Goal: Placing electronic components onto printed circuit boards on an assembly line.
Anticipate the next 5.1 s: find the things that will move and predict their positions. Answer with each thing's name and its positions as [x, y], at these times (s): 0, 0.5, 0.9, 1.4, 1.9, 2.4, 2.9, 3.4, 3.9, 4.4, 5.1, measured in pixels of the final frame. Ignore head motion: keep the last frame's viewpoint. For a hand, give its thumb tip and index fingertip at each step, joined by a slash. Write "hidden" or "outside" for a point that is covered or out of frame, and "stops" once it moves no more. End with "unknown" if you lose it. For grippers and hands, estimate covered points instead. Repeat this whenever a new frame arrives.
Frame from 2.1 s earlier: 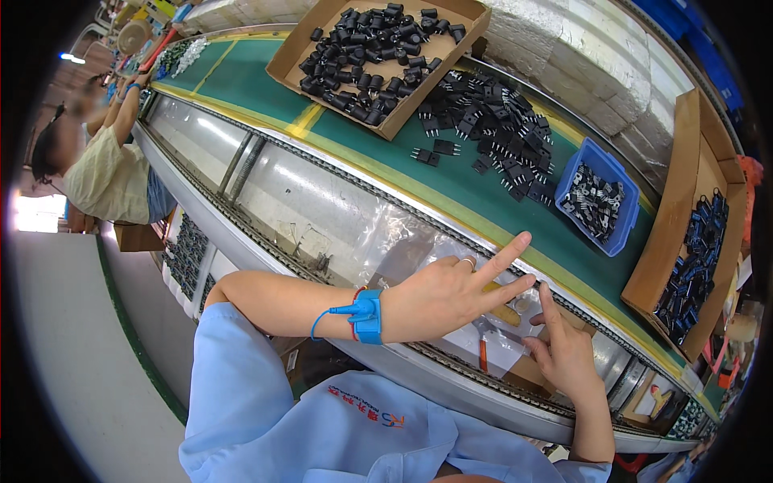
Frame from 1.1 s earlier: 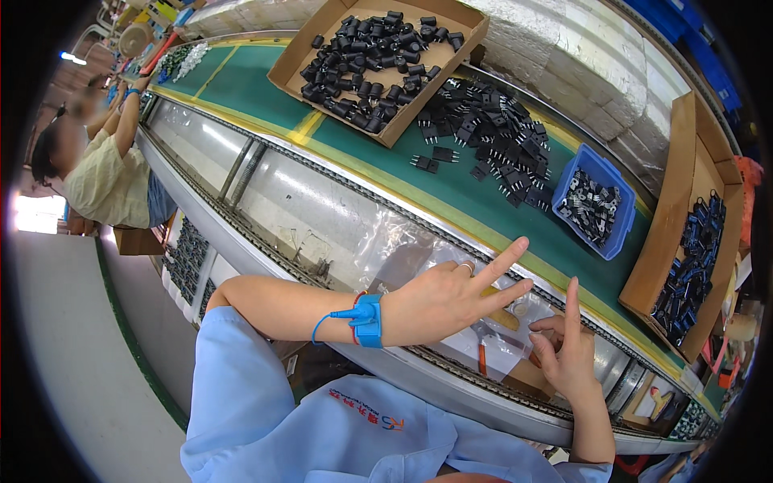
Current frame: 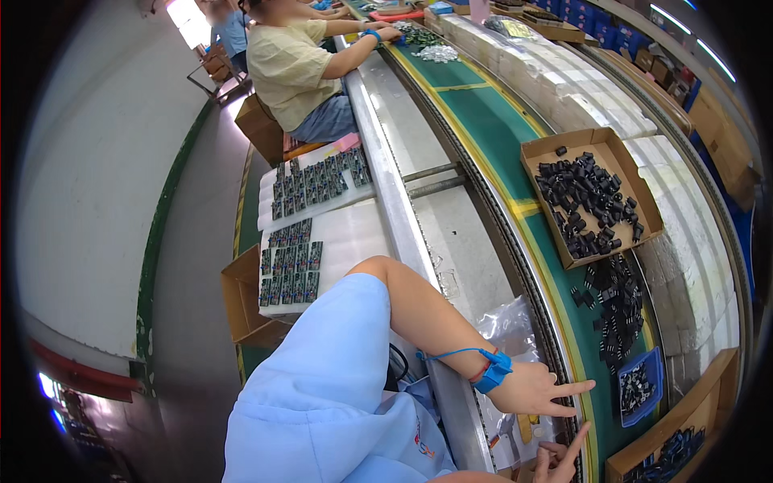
left hand: [526, 403]/[569, 409] [526, 403]/[568, 411] [526, 402]/[571, 410] [560, 428]/[583, 417] [573, 415]/[573, 419] [567, 418]/[570, 422] [559, 404]/[558, 404] [562, 401]/[562, 401] [568, 418]/[568, 422] stops

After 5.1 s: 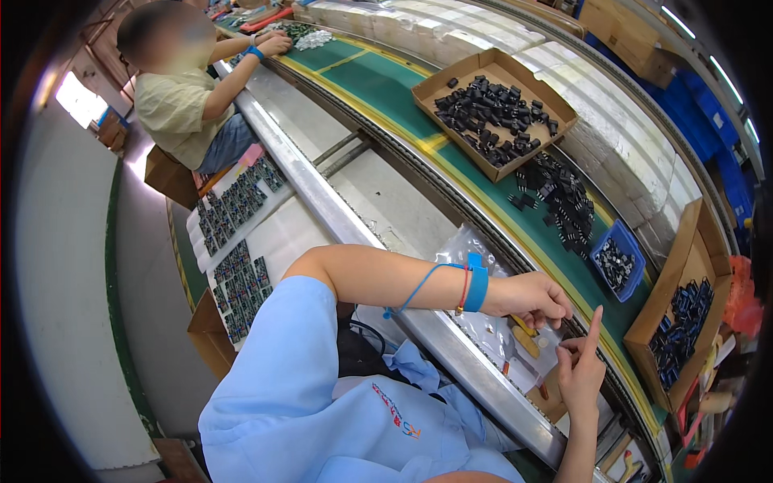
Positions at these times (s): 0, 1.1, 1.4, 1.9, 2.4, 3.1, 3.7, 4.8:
left hand: [563, 314]/[566, 319] [558, 313]/[562, 317] [558, 314]/[562, 318] [559, 314]/[560, 318] [557, 314]/[558, 318] [556, 314]/[558, 318] [555, 313]/[557, 317] [562, 333]/[564, 339]
right hand: [559, 354]/[599, 309] [551, 359]/[586, 313] stops

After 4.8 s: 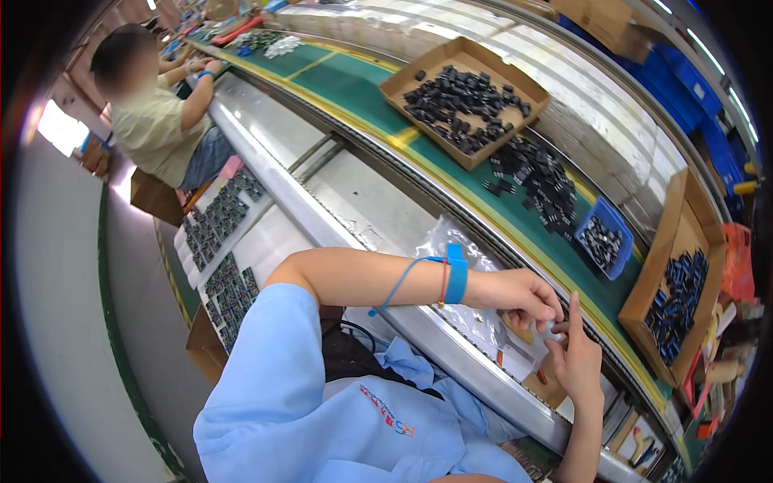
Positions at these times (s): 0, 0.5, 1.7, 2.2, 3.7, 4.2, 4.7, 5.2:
left hand: [551, 316]/[554, 321] [551, 314]/[554, 320] [551, 315]/[553, 320] [552, 314]/[554, 319] [551, 318]/[554, 321] [549, 317]/[553, 322] [544, 334]/[550, 335] [543, 333]/[548, 334]
right hand: [548, 346]/[575, 295] [548, 348]/[558, 347] [562, 343]/[553, 325] [554, 343]/[551, 324] [553, 343]/[551, 326] [553, 343]/[552, 324] [539, 349]/[550, 348] [550, 345]/[552, 341]

